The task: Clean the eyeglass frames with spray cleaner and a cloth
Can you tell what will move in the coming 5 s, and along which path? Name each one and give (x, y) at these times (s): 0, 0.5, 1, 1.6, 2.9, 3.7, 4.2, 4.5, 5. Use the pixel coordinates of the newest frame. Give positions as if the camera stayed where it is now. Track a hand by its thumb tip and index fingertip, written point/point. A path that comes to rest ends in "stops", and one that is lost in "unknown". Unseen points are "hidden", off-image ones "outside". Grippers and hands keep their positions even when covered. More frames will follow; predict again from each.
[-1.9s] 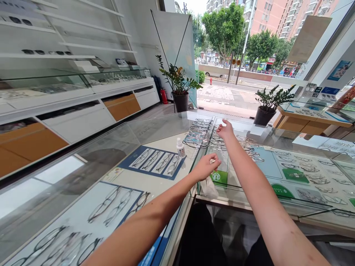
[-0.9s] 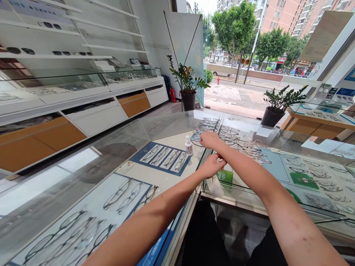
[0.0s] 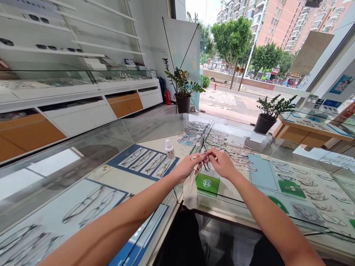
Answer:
dark thin-rimmed eyeglasses: (206, 160) (206, 162) (217, 156) (220, 146) (234, 132) (232, 133) (221, 142) (216, 147) (212, 155)
beige cleaning cloth: (191, 188) (191, 188) (191, 187) (190, 186) (200, 178) stops
small white spray bottle: (170, 149) (170, 149) (170, 149) (170, 149) (170, 149) (172, 144) (188, 145) (188, 153) (185, 153)
left hand: (207, 155)/(205, 161) (208, 157)/(203, 163) (207, 157)/(205, 160) (202, 152)/(201, 157) (203, 157)/(201, 151) (180, 142)/(177, 142) (199, 148)/(191, 143) (190, 140)/(192, 152) (185, 136)/(184, 158)
right hand: (210, 156)/(205, 157) (206, 155)/(208, 156) (216, 151)/(220, 153) (225, 145)/(226, 149) (238, 134)/(237, 138) (235, 135)/(234, 137) (217, 143)/(218, 144) (211, 147)/(213, 148) (205, 153)/(208, 155)

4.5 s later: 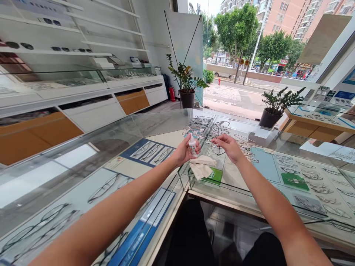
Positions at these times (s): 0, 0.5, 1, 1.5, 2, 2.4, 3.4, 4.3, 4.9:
dark thin-rimmed eyeglasses: (219, 139) (215, 147) (211, 152) (213, 150) (216, 147) (216, 146) (218, 141) stops
small white spray bottle: (192, 145) (189, 145) (195, 150) (201, 155) (173, 137) stops
left hand: (194, 133)/(196, 145) (189, 129)/(189, 150) (202, 143)/(198, 153) (208, 154)/(203, 155) (178, 136)/(175, 135) (178, 136)/(169, 129) (204, 143)/(205, 147) (205, 147)/(208, 144) (206, 142)/(210, 145)
right hand: (214, 140)/(216, 141) (208, 146)/(211, 148) (206, 151)/(208, 152) (208, 148)/(210, 149) (210, 145)/(213, 146) (211, 144)/(213, 145) (214, 139)/(216, 142) stops

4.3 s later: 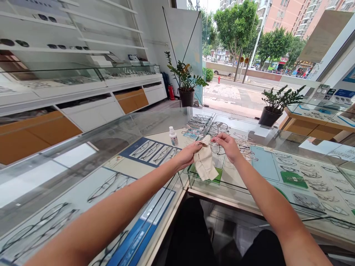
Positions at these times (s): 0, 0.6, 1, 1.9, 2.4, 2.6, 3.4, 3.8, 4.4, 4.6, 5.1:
dark thin-rimmed eyeglasses: (219, 138) (217, 139) (218, 139) (211, 148) (211, 155) stops
beige cleaning cloth: (205, 161) (206, 161) (206, 160) (208, 162) (211, 165) (211, 164) (213, 161) stops
left hand: (204, 146)/(207, 143) (205, 140)/(210, 143) (207, 142)/(208, 140) (212, 151)/(203, 147) (216, 157)/(214, 154) (216, 156)/(213, 156) (215, 154)/(214, 154) (214, 157)/(212, 153) (216, 158)/(216, 155) (215, 158)/(216, 155) (210, 147)/(215, 152)

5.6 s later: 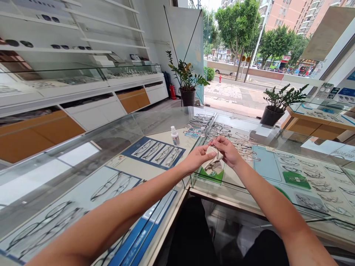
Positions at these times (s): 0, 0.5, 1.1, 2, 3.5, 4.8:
left hand: (218, 153)/(216, 156) (217, 148)/(211, 155) (212, 143)/(213, 149) (217, 153)/(216, 158) (214, 150)/(212, 158) (215, 152)/(213, 157)
right hand: (213, 142)/(216, 145) (212, 143)/(213, 145) (213, 141)/(215, 144) (213, 143)/(215, 146) (208, 147)/(212, 145) (206, 147)/(215, 149)

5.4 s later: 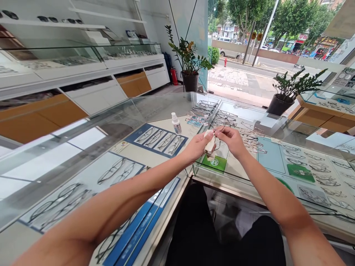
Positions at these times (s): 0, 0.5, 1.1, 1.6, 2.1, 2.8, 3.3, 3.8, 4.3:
left hand: (216, 131)/(213, 144) (218, 139)/(216, 147) (206, 125)/(215, 128) (202, 123)/(212, 123) (210, 130)/(210, 134) (213, 135)/(212, 133) (215, 137)/(212, 136) (216, 141)/(212, 136) (212, 129)/(212, 137)
right hand: (214, 131)/(215, 134) (215, 131)/(216, 136) (215, 132)/(218, 137) (214, 133)/(219, 138) (212, 135)/(219, 140) (215, 136)/(219, 139) (213, 140)/(221, 142) (210, 141)/(218, 143) (214, 137)/(221, 142)

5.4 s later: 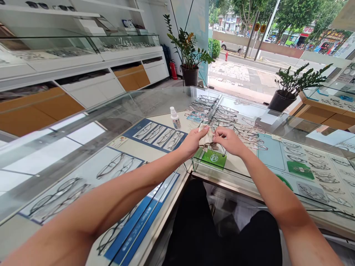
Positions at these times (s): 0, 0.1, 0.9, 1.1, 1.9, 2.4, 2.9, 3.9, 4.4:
dark thin-rimmed eyeglasses: (215, 142) (214, 142) (210, 141) (212, 139) (219, 130) (232, 142) (250, 141) (252, 151) (253, 154)
beige cleaning cloth: (206, 137) (206, 137) (205, 136) (206, 131) (211, 126) (223, 148) (231, 150) (236, 164) (236, 167)
left hand: (211, 125)/(211, 134) (212, 126)/(211, 135) (215, 133)/(211, 138) (217, 131)/(211, 132) (224, 126)/(221, 119) (238, 128)/(231, 141) (237, 131)/(231, 147) (251, 163)/(242, 163) (252, 173)/(240, 166)
right hand: (213, 138)/(219, 141) (213, 140)/(219, 142) (209, 143)/(214, 146) (208, 138)/(213, 141) (220, 128)/(219, 134) (233, 150)/(228, 154) (256, 144)/(249, 145) (253, 158)/(245, 154) (252, 160)/(244, 159)

